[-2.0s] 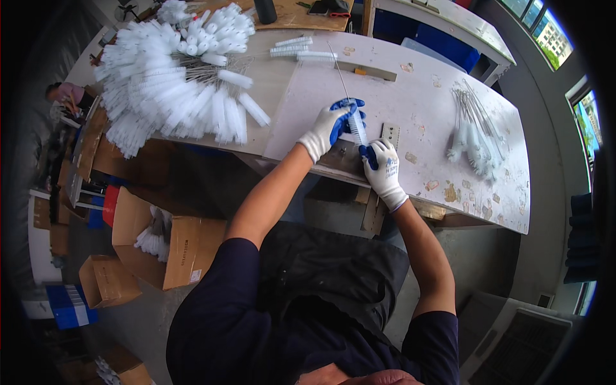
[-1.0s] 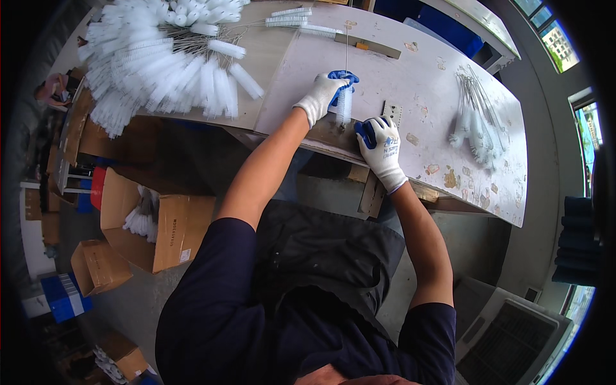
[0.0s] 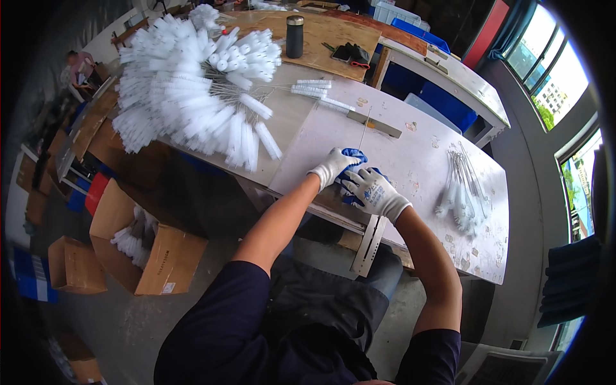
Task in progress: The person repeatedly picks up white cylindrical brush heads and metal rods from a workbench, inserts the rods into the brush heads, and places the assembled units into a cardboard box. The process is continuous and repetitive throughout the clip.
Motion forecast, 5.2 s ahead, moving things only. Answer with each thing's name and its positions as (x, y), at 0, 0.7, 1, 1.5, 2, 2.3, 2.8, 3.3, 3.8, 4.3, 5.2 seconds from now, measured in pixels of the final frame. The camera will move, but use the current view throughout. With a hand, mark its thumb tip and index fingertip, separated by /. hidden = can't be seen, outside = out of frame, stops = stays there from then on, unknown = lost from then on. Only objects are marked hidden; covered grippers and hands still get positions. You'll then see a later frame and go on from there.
white bristle brush with wire stem: (358, 167) (354, 165) (359, 166) (365, 171) (358, 177) (354, 180) (347, 186) (361, 231) (341, 210) (336, 211) (323, 208)
left hand: (358, 160)/(352, 157) (359, 160)/(352, 157) (362, 160)/(359, 158) (367, 165)/(365, 163) (373, 166)/(369, 163) (372, 164)/(371, 164) (339, 169)/(339, 164) (352, 215)/(360, 217) (327, 217)/(332, 222) (322, 212)/(322, 221) (255, 184)/(261, 167)
right hand: (353, 200)/(346, 182) (351, 200)/(349, 187) (352, 199)/(350, 186) (350, 200)/(352, 192) (355, 202)/(356, 191) (356, 202)/(357, 191) (352, 199)/(360, 200) (351, 195)/(361, 195) (352, 217)/(360, 207) (353, 216)/(357, 203) (347, 213)/(353, 200)

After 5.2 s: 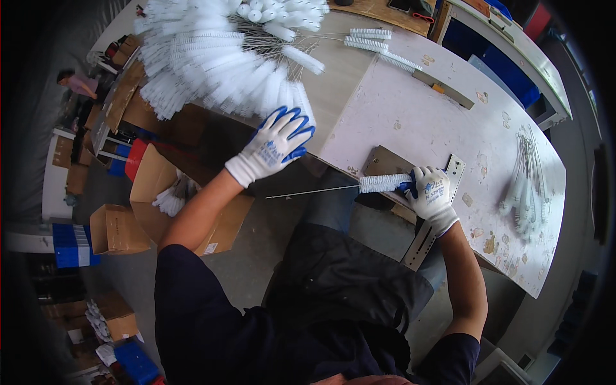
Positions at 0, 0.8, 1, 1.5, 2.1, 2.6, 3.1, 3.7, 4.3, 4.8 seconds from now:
white bristle brush with wire stem: (380, 183) (383, 161) (384, 153) (411, 159) (400, 147) (400, 139) (412, 145) (411, 142) (421, 144) (533, 180)
white bristle brush with wire stem: (302, 100) (302, 100) (302, 100) (302, 100) (312, 103) (319, 105) (382, 141) (389, 146) stops
left hand: (303, 152)/(311, 132) (347, 122)/(350, 115) (360, 105)/(361, 109) (432, 116)/(435, 121) (340, 89)/(332, 75) (316, 83)/(299, 67) (384, 114)/(382, 105) (390, 116)/(382, 106) (389, 111)/(379, 109) (385, 112)/(380, 105)
right hand: (407, 192)/(415, 177) (406, 180)/(415, 171) (404, 182)/(414, 173) (399, 187)/(411, 178) (397, 175)/(410, 172) (396, 170)/(410, 166) (401, 172)/(415, 170) (405, 172)/(418, 167) (415, 167)/(425, 167) (524, 197)/(529, 196)

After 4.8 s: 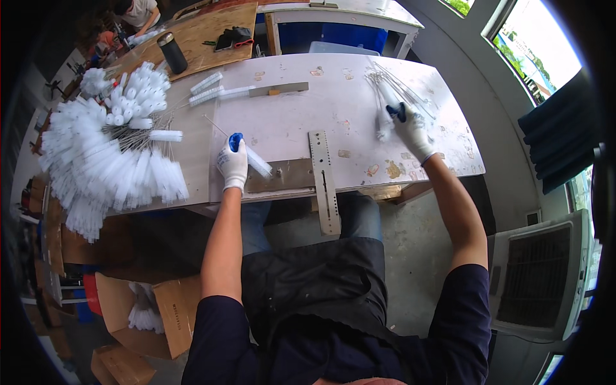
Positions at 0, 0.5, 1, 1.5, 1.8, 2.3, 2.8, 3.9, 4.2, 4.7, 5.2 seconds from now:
white bristle brush with wire stem: (389, 96) (411, 111) hidden hidden hidden hidden hidden hidden hidden hidden hidden
white bristle brush with wire stem: (256, 162) (255, 161) (255, 160) (244, 158) (248, 145) (262, 147) stops
left hand: (242, 139)/(237, 137) (241, 140)/(236, 137) (240, 140)/(237, 135) (233, 141)/(222, 130) (236, 139)/(211, 132) (254, 128)/(252, 124) stops
right hand: (392, 114)/(398, 110) (416, 108)/(423, 100) (268, 161)/(280, 157) (260, 167)/(269, 163) stops

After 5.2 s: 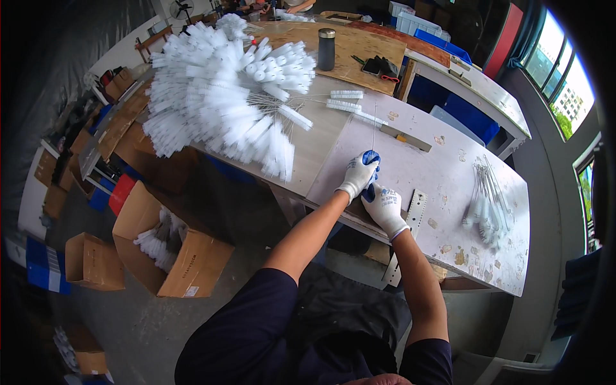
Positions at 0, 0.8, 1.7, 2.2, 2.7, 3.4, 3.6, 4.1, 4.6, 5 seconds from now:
white bristle brush with wire stem: (373, 177) (374, 178) (370, 175) (384, 178) (387, 182) (388, 180) (390, 184) (399, 185) (388, 212) (394, 220)
left hand: (378, 161)/(376, 156) (377, 161)/(377, 157) (371, 157)/(374, 159) (388, 164)/(394, 167) (391, 167)/(396, 171) (385, 173)/(386, 172) (392, 174)/(385, 170) (407, 180)/(404, 179) (383, 212)/(379, 207) (387, 228)/(392, 230)
right hand: (363, 196)/(372, 193) (364, 196)/(372, 193) (366, 193)/(373, 193) (383, 194)/(387, 195) (384, 198)/(389, 199) (383, 217)/(380, 200) (383, 216)/(382, 203) (384, 215)/(383, 205) (394, 208)/(400, 207) (400, 199)/(407, 207)

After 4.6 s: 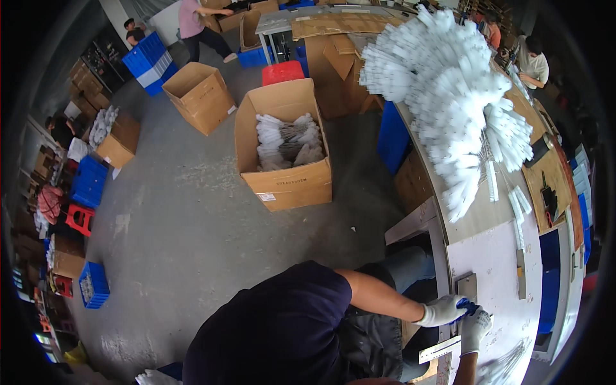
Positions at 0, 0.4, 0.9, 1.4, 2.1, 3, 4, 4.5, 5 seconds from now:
white bristle brush with wire stem: (466, 311) (460, 318) (462, 322) (460, 313) (457, 288) (462, 267) (480, 286) stops
left hand: (467, 308)/(467, 302) (456, 321)/(456, 325) (459, 317)/(456, 322) (451, 311)/(445, 316) (449, 271)/(456, 267) (478, 242)/(477, 240) (485, 265)/(484, 260) stops
right hand: (470, 311)/(472, 315) (476, 308)/(472, 319) (476, 310)/(472, 318) (453, 320)/(472, 314) (456, 313)/(468, 309) (461, 299)/(471, 291) (469, 298)/(472, 305) stops

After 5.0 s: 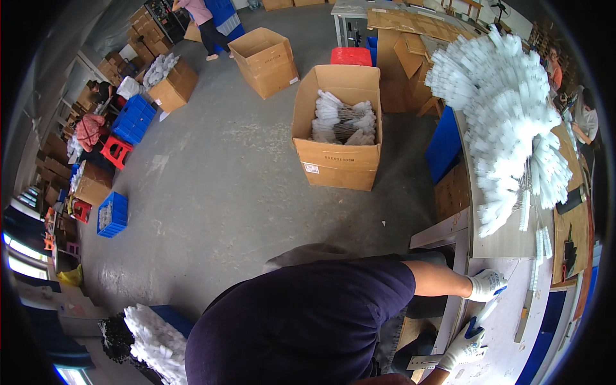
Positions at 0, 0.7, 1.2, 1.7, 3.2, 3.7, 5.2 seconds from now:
left hand: (496, 292)/(497, 288) (497, 293)/(497, 289) (497, 293)/(497, 289) (498, 291)/(498, 288) (498, 289)/(498, 284) (475, 317)/(485, 320) (483, 306)/(480, 305)

